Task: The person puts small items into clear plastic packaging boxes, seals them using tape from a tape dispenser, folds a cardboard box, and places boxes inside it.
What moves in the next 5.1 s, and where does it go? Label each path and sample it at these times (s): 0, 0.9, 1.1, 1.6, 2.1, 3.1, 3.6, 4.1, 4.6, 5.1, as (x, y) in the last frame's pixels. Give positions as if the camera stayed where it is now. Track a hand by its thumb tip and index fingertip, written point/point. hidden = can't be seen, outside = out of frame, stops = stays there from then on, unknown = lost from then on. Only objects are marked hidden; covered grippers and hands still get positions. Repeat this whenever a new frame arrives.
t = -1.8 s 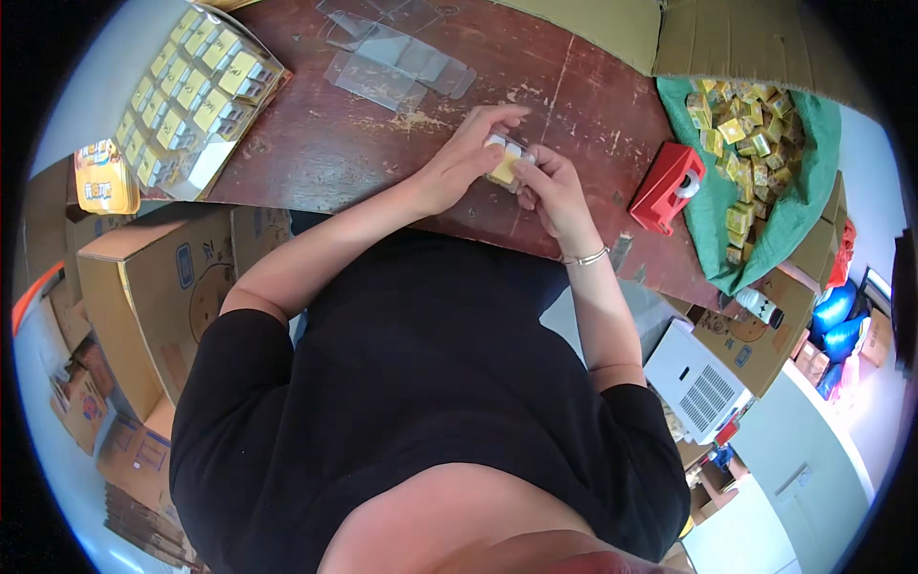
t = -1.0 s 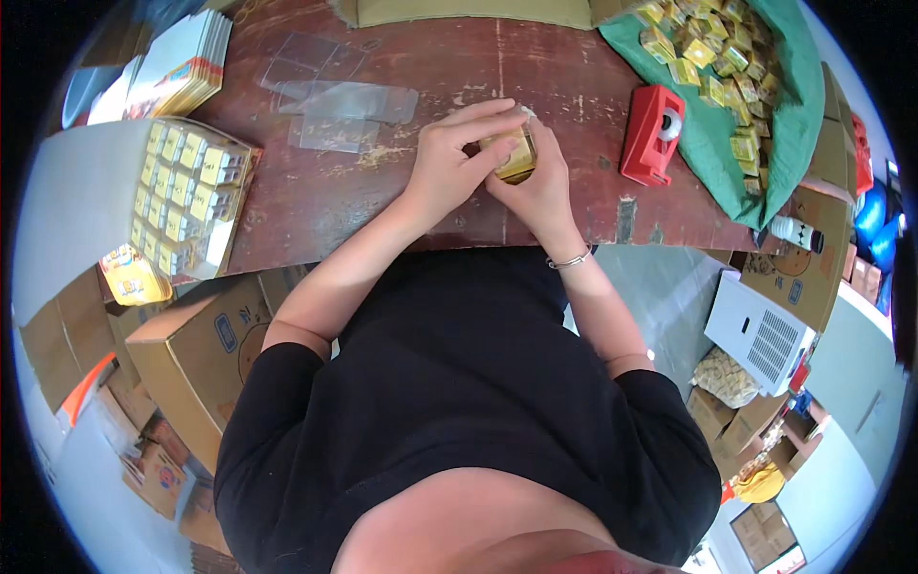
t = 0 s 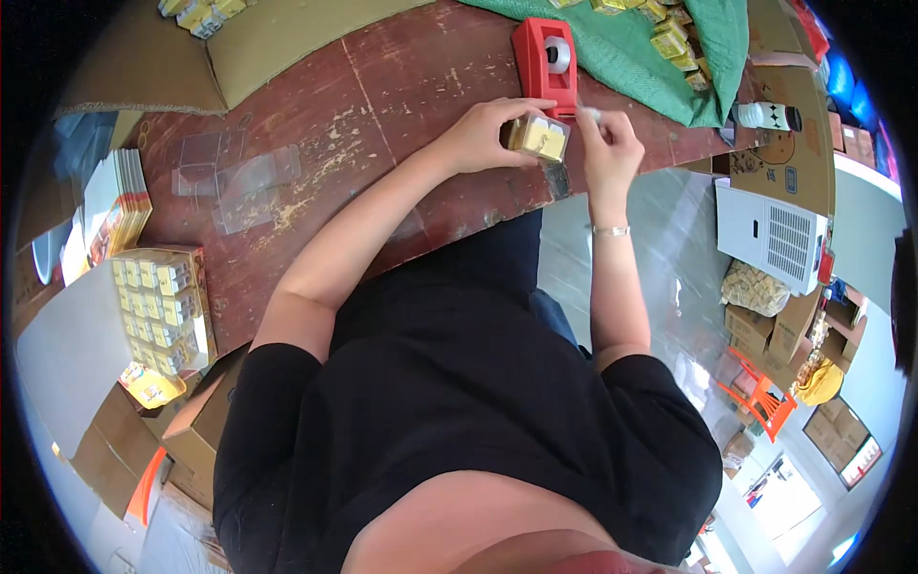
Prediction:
clear plastic box with yellow toy: (538, 138) (528, 140) (528, 138) (541, 134) (460, 97) (187, 361) stops
clear plastic packaging box: (251, 211) (251, 211) (251, 211) (251, 211) (251, 211) (259, 180) (265, 187) (323, 169) (305, 170) (334, 126)
left hand: (533, 160)/(548, 118) (524, 175)/(526, 127) (529, 164)/(528, 115) (530, 157)/(544, 118) (472, 122)/(444, 81) (199, 375)/(173, 365) (210, 289)/(178, 279) (303, 171)/(266, 150) (292, 149)/(286, 152) (341, 134)/(301, 110)
right hand: (577, 119)/(582, 120) (532, 138)/(534, 137) (570, 132)/(571, 132) (576, 131)/(572, 133) (476, 138)/(473, 138) (288, 188)/(270, 142) (292, 192)/(285, 148) (337, 176)/(329, 152) (308, 167)/(278, 130) (348, 125)/(343, 99)

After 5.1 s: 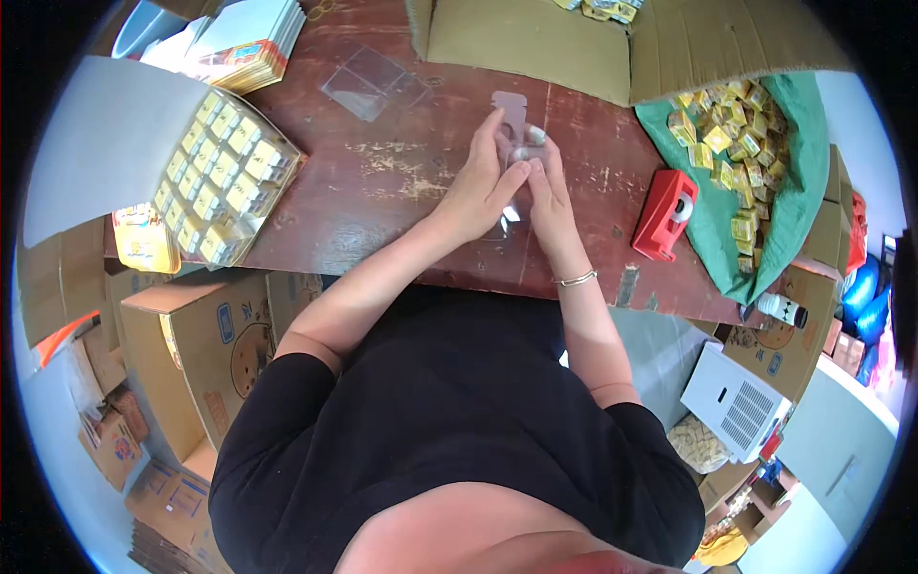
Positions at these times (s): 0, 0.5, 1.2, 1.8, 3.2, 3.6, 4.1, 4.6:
clear plastic packaging box: (514, 151) (532, 198) (561, 215) (586, 152) (481, 137) (461, 140) (457, 140) (488, 169)
small yellow printed packet: hidden hidden hidden hidden (462, 142) (454, 174) (453, 171) (474, 195)
yellow and white keychain toy: hidden hidden hidden hidden hidden hidden (554, 135) (564, 183)
left hand: (523, 164)/(500, 118) (533, 183)/(536, 140) (563, 191)/(576, 182) (584, 155)/(577, 117) (487, 150)/(466, 126) (456, 178)/(456, 147) (459, 175)/(464, 145) (493, 187)/(490, 165)
right hand: (530, 160)/(530, 135) (518, 213)/(516, 184) (543, 214)/(549, 188) (576, 205)/(595, 159) (528, 146)/(505, 143) outside (571, 150)/(549, 134) (564, 196)/(566, 158)

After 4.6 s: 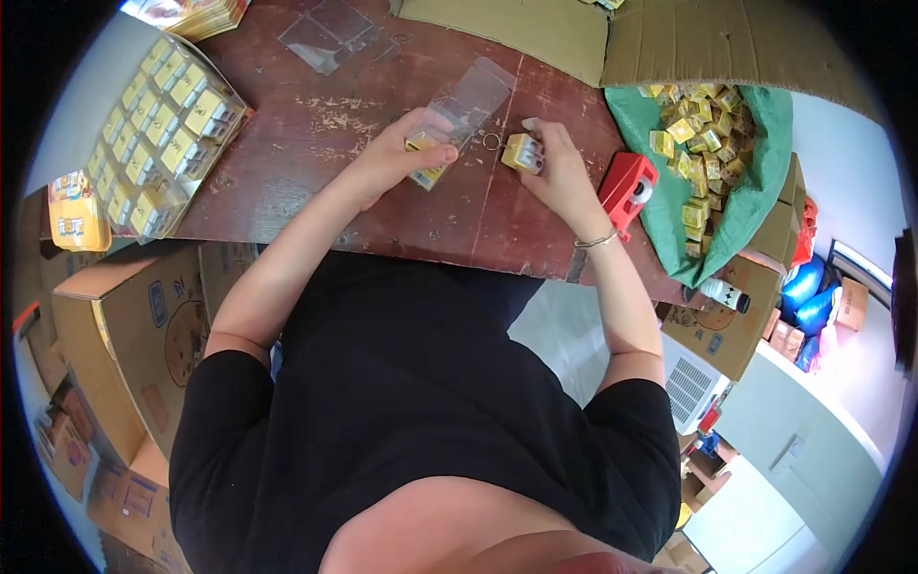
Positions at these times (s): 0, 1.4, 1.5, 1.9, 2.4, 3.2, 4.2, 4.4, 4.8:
clear plastic packaging box: (449, 132) (499, 192) (494, 188) (522, 205) (544, 226) (536, 224) (569, 220) (561, 223) (578, 235)
yellow and white keychain toy: (524, 154) (500, 188) (497, 185) (525, 203) (547, 225) (537, 224) (572, 222) (566, 223) (581, 237)
left hand: (452, 151)/(449, 128) (516, 207)/(526, 164) (511, 206)/(523, 165) (540, 213)/(558, 190) (567, 226)/(581, 219) (534, 241)/(562, 213) (563, 222)/(598, 209) (555, 230)/(581, 208) (572, 247)/(599, 225)
right hand: (522, 167)/(528, 128) (510, 204)/(507, 207) (506, 202)/(504, 197) (506, 215)/(566, 187) (530, 233)/(589, 214) (592, 247)/(607, 235) (579, 240)/(572, 242) (575, 231)/(568, 234) (618, 225)/(619, 226)

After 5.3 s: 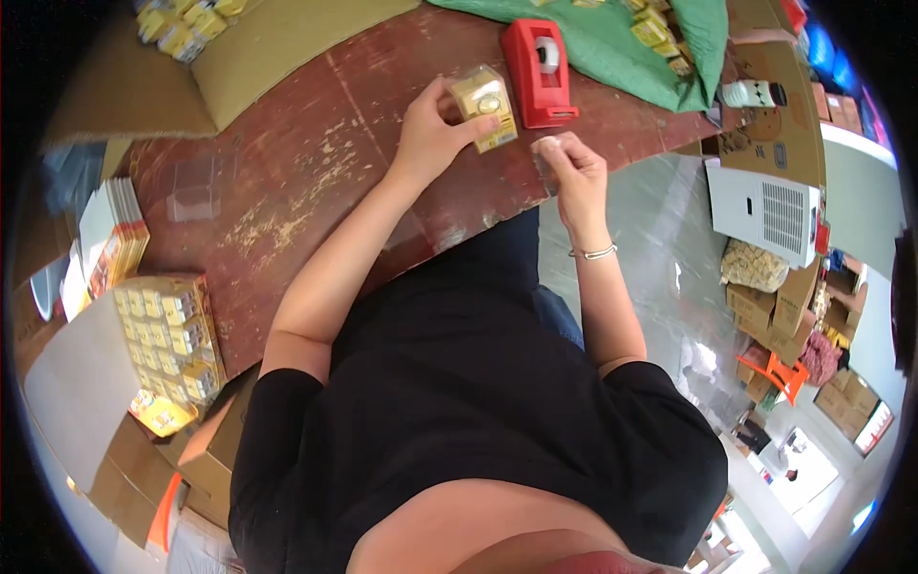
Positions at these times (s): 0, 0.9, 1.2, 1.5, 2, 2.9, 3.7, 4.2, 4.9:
clear plastic packaging box: (485, 109) (227, 284) (182, 332) (193, 333) (202, 326) hidden hidden hidden hidden
yellow and white keychain toy: (483, 98) (215, 271) (172, 324) (187, 329) (201, 326) hidden hidden hidden hidden
yellow cartoon display box: (166, 339) (166, 339) (166, 339) (166, 339) (165, 336) (198, 330) (183, 351) (182, 331) (143, 307)
left hand: (497, 125)/(478, 89) (225, 324)/(241, 296) (200, 348)/(185, 392) (220, 352)/(188, 386) (160, 377)/(152, 359) (241, 351)/(195, 336) (228, 375)/(203, 388) (235, 357)/(215, 367) (93, 300)/(92, 288)
right hand: (541, 146)/(535, 148) (211, 332)/(172, 287) (169, 364)/(145, 347) (191, 351)/(159, 355) (133, 280)/(136, 262) (245, 288)/(201, 291) (235, 279)/(206, 269) (261, 300)/(233, 281) (229, 239)/(212, 211)

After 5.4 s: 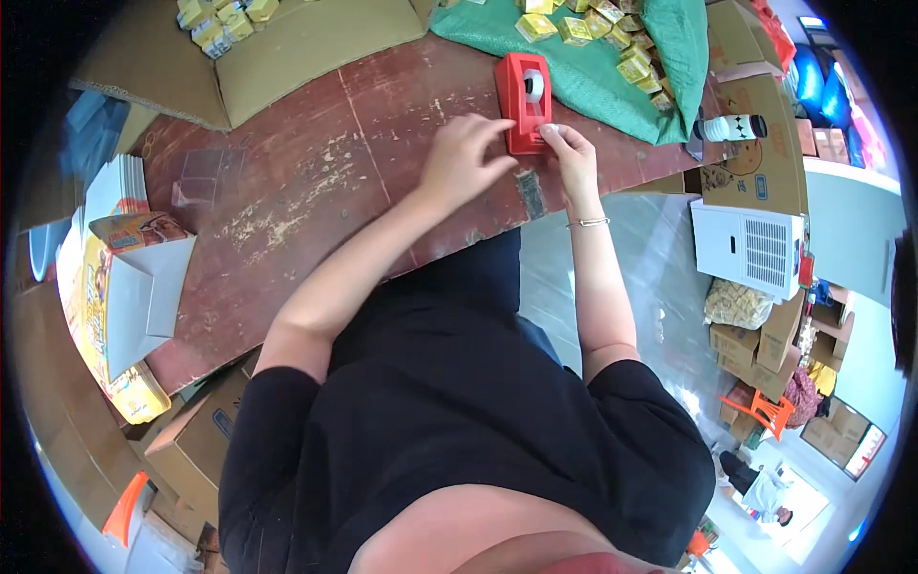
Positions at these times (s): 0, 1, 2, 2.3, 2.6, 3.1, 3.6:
yellow cartoon display box: (132, 287) (119, 304) (188, 276) (136, 380) (173, 504) (256, 526) (265, 479)
left hand: (510, 159)/(510, 132) (103, 289)/(92, 277) (284, 342)/(223, 321) (151, 431)/(121, 437) (187, 539)/(184, 508) (260, 563)/(265, 546) (284, 497)/(293, 488)
right hand: (544, 128)/(540, 130) (91, 248)/(97, 234) (225, 233)/(232, 246) (146, 285)/(148, 266) (109, 455)/(123, 441) (227, 442)/(205, 453) (228, 435)/(204, 452)

